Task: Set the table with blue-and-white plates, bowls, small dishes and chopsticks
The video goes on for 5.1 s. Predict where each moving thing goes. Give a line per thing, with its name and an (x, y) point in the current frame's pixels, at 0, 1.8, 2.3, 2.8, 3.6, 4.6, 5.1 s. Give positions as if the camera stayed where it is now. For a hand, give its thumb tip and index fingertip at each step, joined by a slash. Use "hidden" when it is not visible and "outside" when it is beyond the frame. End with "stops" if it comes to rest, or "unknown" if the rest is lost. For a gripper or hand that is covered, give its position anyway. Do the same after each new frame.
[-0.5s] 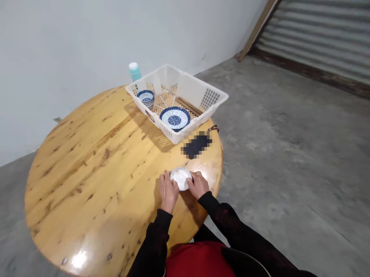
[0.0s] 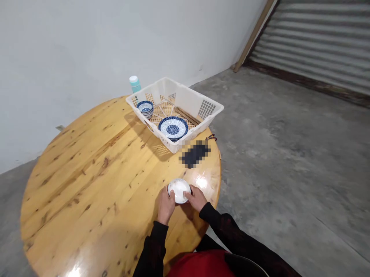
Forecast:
stack of small white dishes: (179, 190) (250, 232) (302, 210) (282, 160) (198, 106) (163, 103) (163, 105)
left hand: (171, 191)/(172, 187) (247, 235)/(240, 226) (308, 207)/(297, 208) (290, 158)/(287, 162) (201, 99)/(201, 107) (166, 104)/(165, 104) (165, 103)/(164, 104)

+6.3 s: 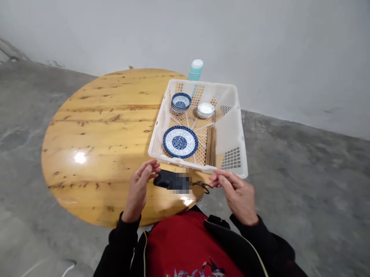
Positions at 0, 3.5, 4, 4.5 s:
blue-and-white plate: (180, 142) (146, 234) outside (66, 252)
left hand: (153, 165)/(156, 162) (125, 236)/(132, 234) outside (45, 259)/(60, 252)
right hand: (218, 175)/(214, 174) (166, 207)/(167, 201) unknown

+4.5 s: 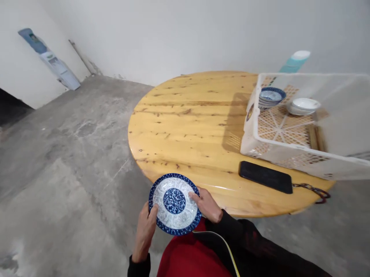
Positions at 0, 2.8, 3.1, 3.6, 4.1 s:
blue-and-white plate: (175, 203) (179, 111) (180, 109) (180, 109) (180, 106)
left hand: (156, 203)/(160, 204) (172, 106)/(171, 106) (172, 104)/(171, 104) unknown
right hand: (188, 192)/(187, 195) (185, 118)/(185, 122) (186, 116)/(185, 120) (185, 114)/(185, 120) (185, 113)/(187, 115)

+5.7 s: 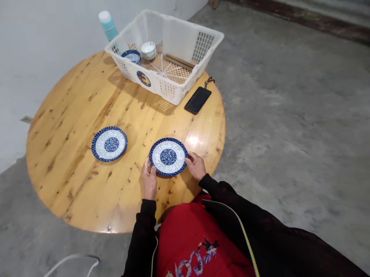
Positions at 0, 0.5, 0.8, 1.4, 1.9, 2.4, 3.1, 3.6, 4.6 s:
right hand: (185, 159)/(182, 154) (186, 159)/(183, 155) (186, 158)/(182, 156) (186, 159)/(183, 157) (193, 163)/(192, 160) (200, 193)/(198, 190) (220, 227)/(214, 219) (205, 243)/(199, 235) (133, 262)/(132, 255)

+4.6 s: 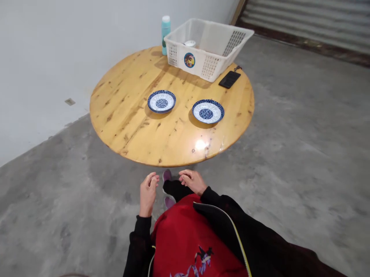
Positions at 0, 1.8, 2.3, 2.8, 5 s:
blue-and-white plate: (161, 101) (159, 97) (159, 95) (160, 97) (148, 123)
right hand: (183, 177)/(179, 176) (160, 106)/(160, 106) (165, 102)/(171, 101) (164, 105)/(170, 101) (154, 133)/(158, 129)

